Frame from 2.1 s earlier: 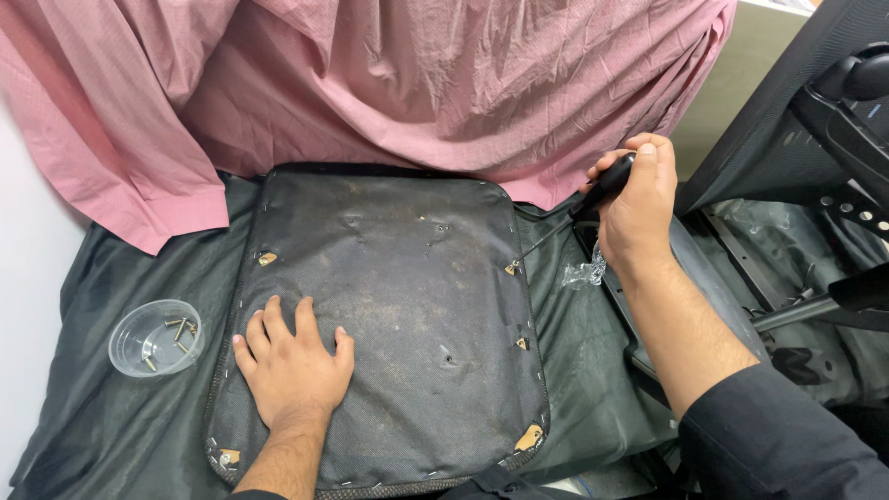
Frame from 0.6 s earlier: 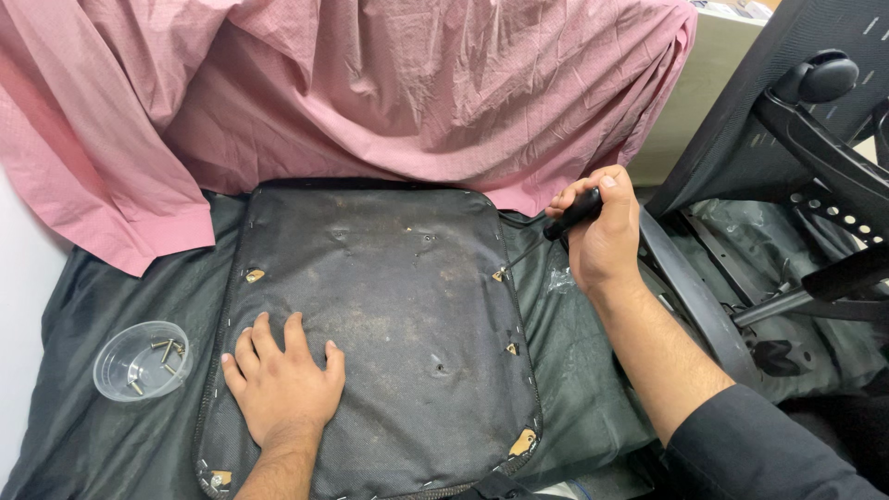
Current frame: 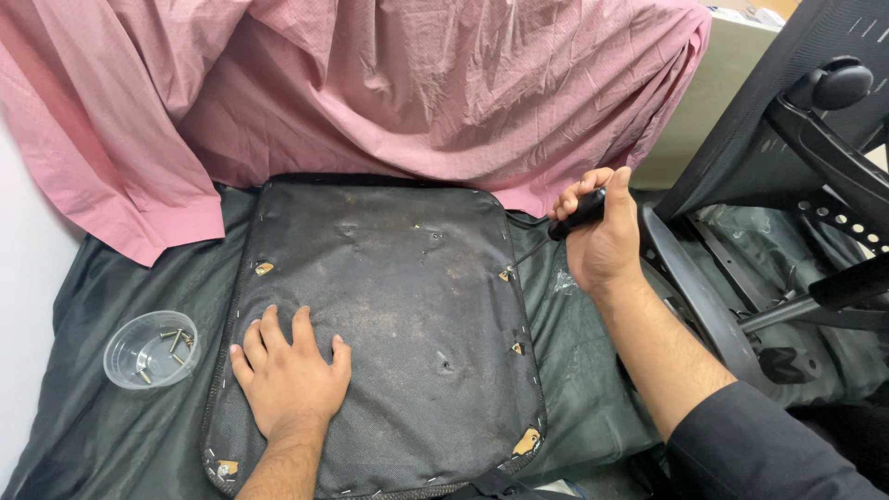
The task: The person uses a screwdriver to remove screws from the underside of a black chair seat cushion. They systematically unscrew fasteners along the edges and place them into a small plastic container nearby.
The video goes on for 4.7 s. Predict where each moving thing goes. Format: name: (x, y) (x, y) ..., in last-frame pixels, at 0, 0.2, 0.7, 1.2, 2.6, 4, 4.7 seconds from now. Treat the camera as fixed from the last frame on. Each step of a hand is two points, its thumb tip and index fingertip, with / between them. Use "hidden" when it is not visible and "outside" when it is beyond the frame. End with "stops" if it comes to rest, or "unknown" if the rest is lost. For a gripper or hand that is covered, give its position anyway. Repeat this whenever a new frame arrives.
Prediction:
black-handled screwdriver: (563, 228) (562, 226) (570, 218) (586, 229) (573, 222) (586, 227) (574, 227)
right hand: (627, 172)/(588, 190) (597, 178)/(586, 193) (625, 164)/(598, 170) (664, 169)/(622, 192) (609, 154)/(603, 174) (646, 168)/(618, 181) (609, 179)/(598, 184)

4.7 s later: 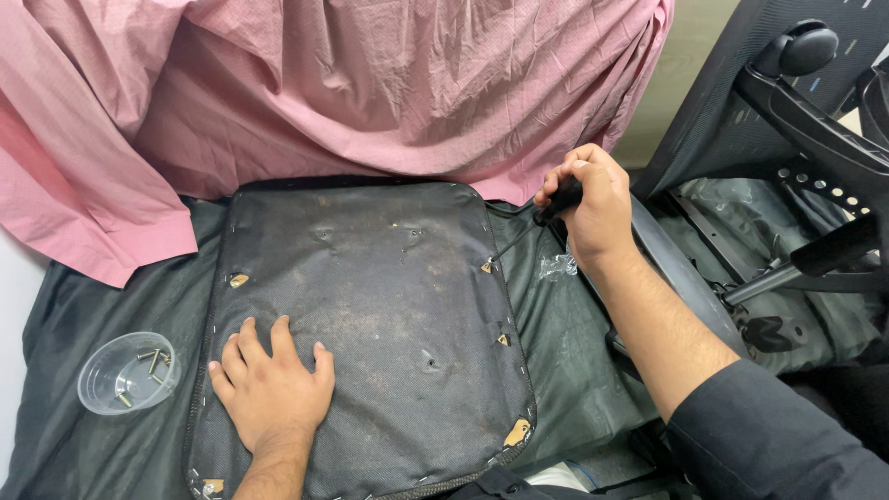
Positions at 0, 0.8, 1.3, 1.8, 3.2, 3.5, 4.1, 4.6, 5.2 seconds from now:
black-handled screwdriver: (545, 215) (543, 213) (551, 209) (545, 215) (550, 196) (539, 197) (540, 198) (533, 201) (528, 204)
right hand: (576, 164)/(565, 170) (572, 154)/(565, 162) (591, 155)/(575, 164) (588, 156)/(569, 173) (591, 126)/(568, 142) (571, 132)/(543, 148) (575, 131)/(555, 143) (565, 131)/(542, 140) (539, 145)/(537, 148)

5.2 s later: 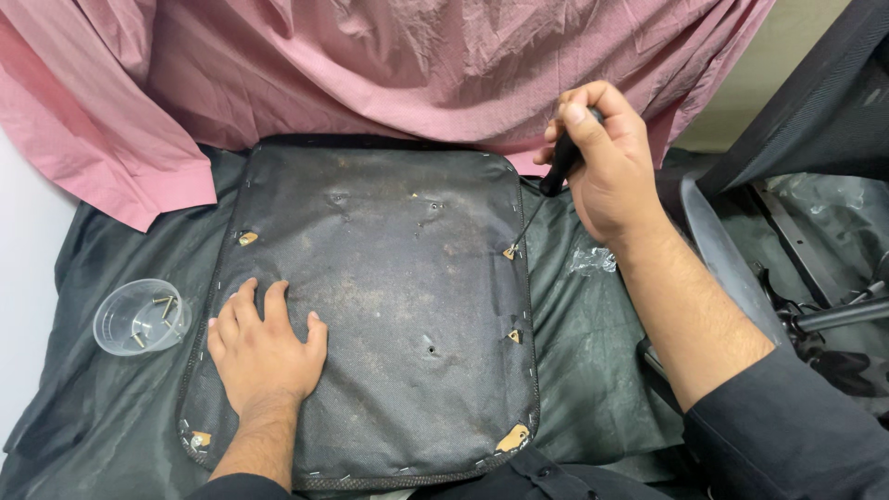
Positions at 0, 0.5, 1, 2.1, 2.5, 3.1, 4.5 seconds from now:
black-handled screwdriver: (553, 182) (563, 194) (573, 192) (576, 185) (576, 183) (581, 184) (583, 206)
right hand: (574, 110)/(572, 115) (618, 130)/(593, 122) (669, 104)/(613, 132) (638, 114)/(603, 119) (636, 110)/(621, 114) (648, 105)/(625, 114) (668, 114)/(637, 151)

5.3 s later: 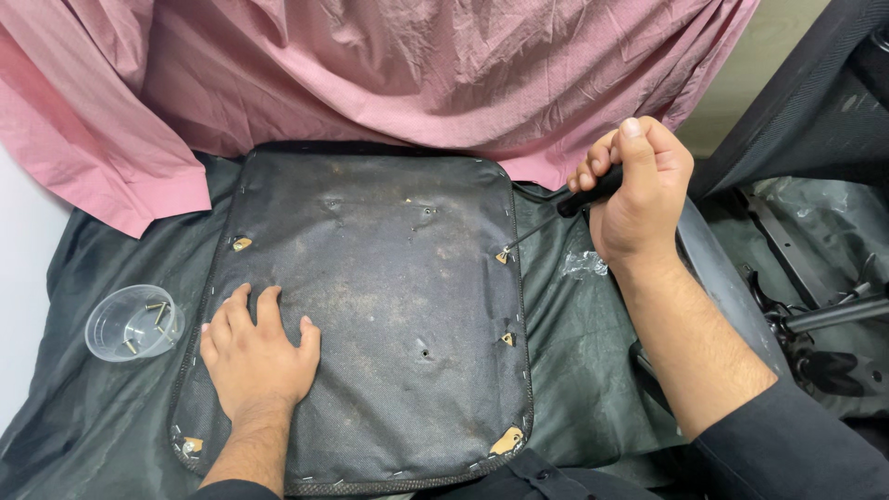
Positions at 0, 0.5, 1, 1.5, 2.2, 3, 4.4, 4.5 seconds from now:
black-handled screwdriver: (572, 204) (555, 195) (563, 204) (561, 208) (547, 304) (539, 314) (464, 340) (439, 347)
small metal screw: (507, 250) (507, 250) (507, 250) (507, 250) (501, 255) (500, 253) (388, 288) (356, 302)
right hand: (633, 118)/(617, 160) (602, 114)/(581, 135) (589, 129)/(597, 149) (647, 121)/(599, 143) (503, 257)/(510, 253) (501, 254)/(508, 257) (402, 305)/(400, 297) (370, 314)/(372, 308)

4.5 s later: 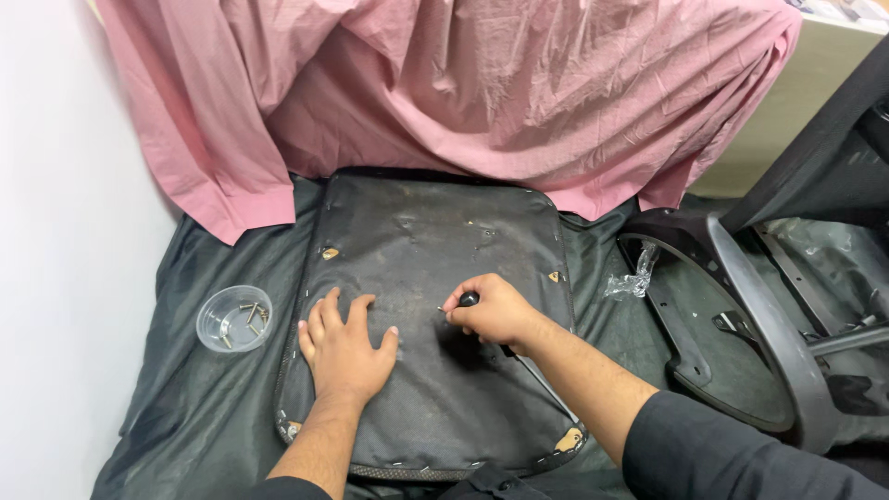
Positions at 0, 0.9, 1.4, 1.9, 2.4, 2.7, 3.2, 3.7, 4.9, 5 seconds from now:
black-handled screwdriver: (510, 350) (352, 367) (355, 352) (492, 263) (571, 246) (610, 266) (555, 287) (592, 360) (409, 276) (391, 290)
black chair seat cushion: (435, 314) (435, 314) (435, 314) (435, 314) (435, 314) (435, 314) (439, 317) (435, 315) (460, 315) (458, 313)
small metal screw: (440, 307) (271, 328) (249, 329) hidden hidden hidden hidden hidden hidden hidden
left hand: (392, 335)/(367, 300) (251, 333)/(254, 330) (242, 330)/(242, 319) (374, 355)/(347, 310) (407, 335)/(370, 291) (400, 333)/(366, 288) (330, 368)/(290, 336) (312, 350)/(265, 363) (378, 438)/(329, 356) (378, 444)/(322, 361)
right hand: (449, 319)/(450, 314) (277, 336)/(279, 331) (294, 310)/(296, 291) (478, 204)/(484, 196) (584, 213)/(589, 201) (610, 221)/(619, 213) (530, 284)/(532, 276) (546, 335)/(583, 330) (401, 258)/(408, 249) (384, 268)/(391, 260)

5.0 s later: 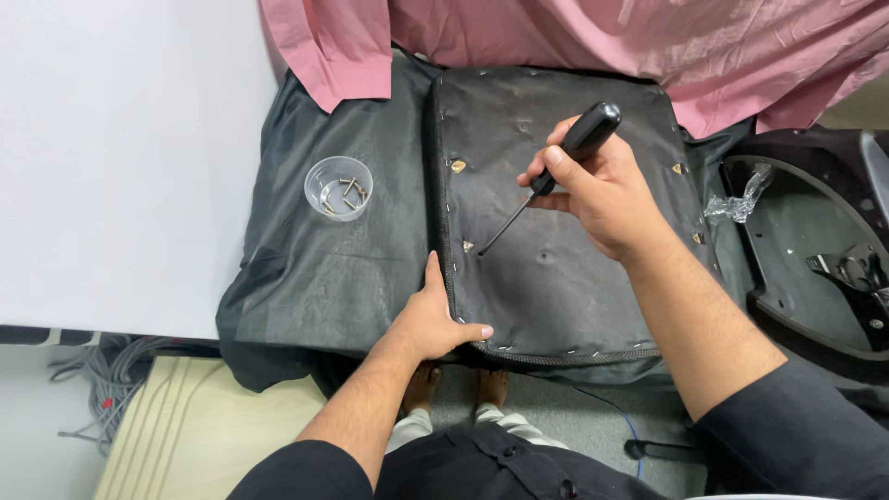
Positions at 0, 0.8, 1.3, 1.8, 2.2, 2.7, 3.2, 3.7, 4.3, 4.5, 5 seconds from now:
black-handled screwdriver: (547, 178) (511, 245) (503, 263) (494, 241) (484, 234) (434, 255) (412, 232) (435, 247) (449, 255) (438, 266) (483, 271)
left hand: (484, 332)/(424, 252) (434, 288)/(418, 245) (427, 294)/(414, 260) (530, 248)/(509, 208) (520, 232)/(500, 226) (461, 204)/(456, 242) (464, 204)/(453, 236) (476, 245)/(454, 236) (489, 256)/(473, 235) (490, 249)/(446, 255) (527, 269)/(496, 254)
right hand: (548, 152)/(552, 144) (504, 246)/(507, 223) (492, 270)/(495, 248) (463, 268)/(460, 239) (577, 264)/(604, 222) (522, 305)/(566, 228) (525, 312)/(561, 220) stops

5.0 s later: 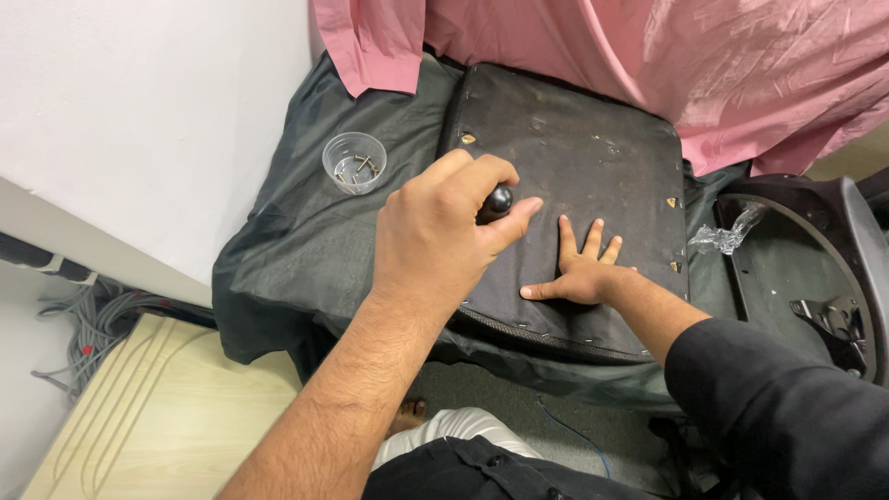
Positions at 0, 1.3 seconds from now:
black-handled screwdriver: (493, 204) (486, 175)
left hand: (533, 206)/(507, 190) (521, 150)/(506, 177)

